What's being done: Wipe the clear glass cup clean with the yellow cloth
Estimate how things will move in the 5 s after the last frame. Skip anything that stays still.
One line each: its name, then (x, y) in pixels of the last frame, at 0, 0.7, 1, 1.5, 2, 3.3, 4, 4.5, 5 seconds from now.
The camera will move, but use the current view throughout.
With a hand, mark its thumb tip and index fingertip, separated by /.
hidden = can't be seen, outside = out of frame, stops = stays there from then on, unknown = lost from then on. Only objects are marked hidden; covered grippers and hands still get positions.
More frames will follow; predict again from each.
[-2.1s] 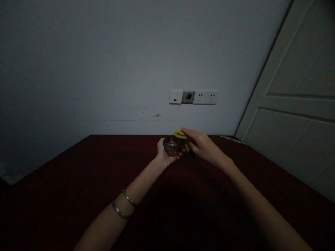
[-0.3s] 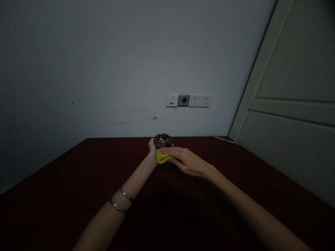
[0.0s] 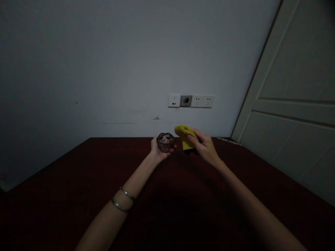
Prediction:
clear glass cup: (165, 142) (171, 148) (172, 149) (172, 150) (173, 153) (178, 144) (169, 146) (169, 147) (166, 146)
yellow cloth: (186, 137) (185, 133) (180, 137) (179, 140) (178, 145) (184, 136) (191, 138) (187, 136) (173, 145)
left hand: (162, 136)/(173, 139) (168, 136)/(181, 146) (165, 135)/(181, 150) (166, 135)/(183, 149) (168, 137)/(184, 154) (171, 138)/(182, 145) (167, 139)/(176, 145) (166, 139)/(174, 143) (164, 138)/(170, 139)
right hand: (188, 136)/(182, 129) (189, 134)/(187, 127) (186, 139)/(182, 134) (188, 137)/(180, 137) (176, 145)/(175, 142) (179, 138)/(185, 131) (192, 126)/(185, 129) (186, 126)/(186, 123) (169, 156)/(166, 140)

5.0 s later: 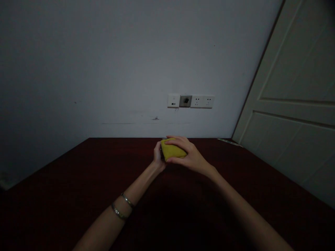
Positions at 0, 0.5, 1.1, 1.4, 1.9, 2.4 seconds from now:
clear glass cup: (165, 150) (166, 152) (166, 149) (169, 140) (166, 140) hidden
yellow cloth: (172, 150) (173, 144) (174, 144) (180, 134) (175, 134) (174, 133)
left hand: (163, 141)/(170, 143) (166, 140)/(173, 143) (164, 139)/(172, 143) (164, 131)/(172, 134) (164, 129)/(173, 131) unknown
right hand: (169, 162)/(165, 144) (170, 151)/(167, 135) (170, 152)/(167, 139) (174, 133)/(171, 124) (172, 142)/(169, 129) (170, 142)/(165, 130)

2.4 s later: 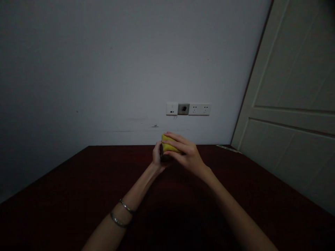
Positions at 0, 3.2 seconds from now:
yellow cloth: (170, 144) (179, 147)
right hand: (166, 153)/(162, 142) (174, 143)/(171, 137)

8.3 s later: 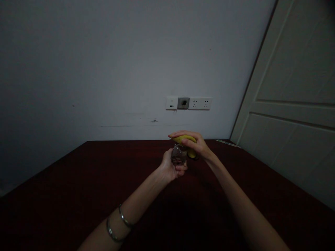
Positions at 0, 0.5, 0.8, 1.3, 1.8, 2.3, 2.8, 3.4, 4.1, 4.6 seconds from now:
clear glass cup: (179, 154) (181, 153) (184, 145) (186, 142) (182, 143) (177, 141) (178, 140) (176, 143) stops
yellow cloth: (187, 143) (186, 139) (189, 135) (191, 137) (189, 140) (185, 138) (187, 138) (186, 139) (184, 141) (183, 137)
left hand: (176, 151)/(183, 155) (180, 153)/(185, 156) (174, 143)/(192, 154) (191, 158)/(179, 139) (188, 152)/(176, 142) (182, 149)/(171, 137) (182, 151)/(171, 133) (183, 149)/(177, 137) (184, 156)/(174, 136) (186, 156)/(175, 135)
right hand: (181, 141)/(173, 138) (181, 136)/(176, 137) (192, 123)/(183, 128) (191, 123)/(183, 130) (187, 125)/(178, 131) (187, 128)/(178, 127) (177, 136)/(179, 123) (179, 134)/(175, 123) (181, 127)/(175, 124) (177, 132)/(175, 124)

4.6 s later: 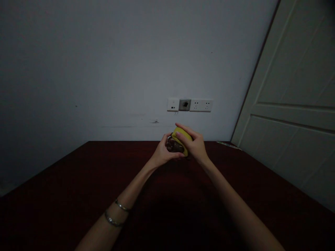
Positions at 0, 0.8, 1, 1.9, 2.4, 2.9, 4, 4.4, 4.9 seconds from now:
yellow cloth: (182, 138) (185, 139) (187, 141) (182, 137) (189, 140) (187, 143) (175, 142) (182, 140) (184, 141)
left hand: (185, 156)/(175, 136) (183, 152)/(176, 136) (184, 154)/(175, 135) (176, 144)/(176, 139) (176, 162)/(170, 130) (180, 161)/(176, 139) (180, 157)/(173, 135) (178, 158)/(176, 135) (181, 161)/(178, 136)
right hand: (177, 134)/(175, 125) (180, 135)/(176, 125) (183, 130)/(177, 124) (175, 152)/(177, 123) (178, 141)/(178, 133) (176, 142)/(175, 139) (171, 149)/(167, 132) (175, 137)/(173, 129) (177, 135)/(174, 130)

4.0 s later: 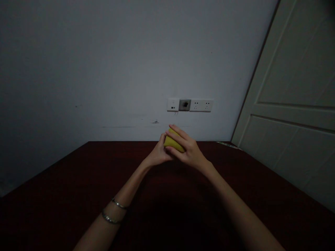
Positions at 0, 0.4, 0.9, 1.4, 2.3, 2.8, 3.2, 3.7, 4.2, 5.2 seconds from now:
yellow cloth: (174, 141) (181, 139) (183, 140) (184, 143) (179, 137) (175, 140) (177, 139) (180, 140) (180, 140) (186, 145)
left hand: (179, 157)/(173, 134) (177, 158)/(175, 135) (180, 161)/(177, 135) (181, 162)/(176, 136) (181, 155)/(174, 136) (178, 153)/(174, 140) (179, 153)/(173, 140) (181, 152)/(175, 142) (181, 151)/(175, 141) (182, 160)/(177, 138)
right hand: (169, 148)/(166, 131) (174, 136)/(172, 128) (176, 134)/(173, 129) (179, 132)/(173, 130) (173, 141)/(171, 132) (170, 148)/(166, 138) (171, 144)/(168, 134) (176, 143)/(173, 132) (177, 140)/(174, 130) (179, 133)/(174, 131)

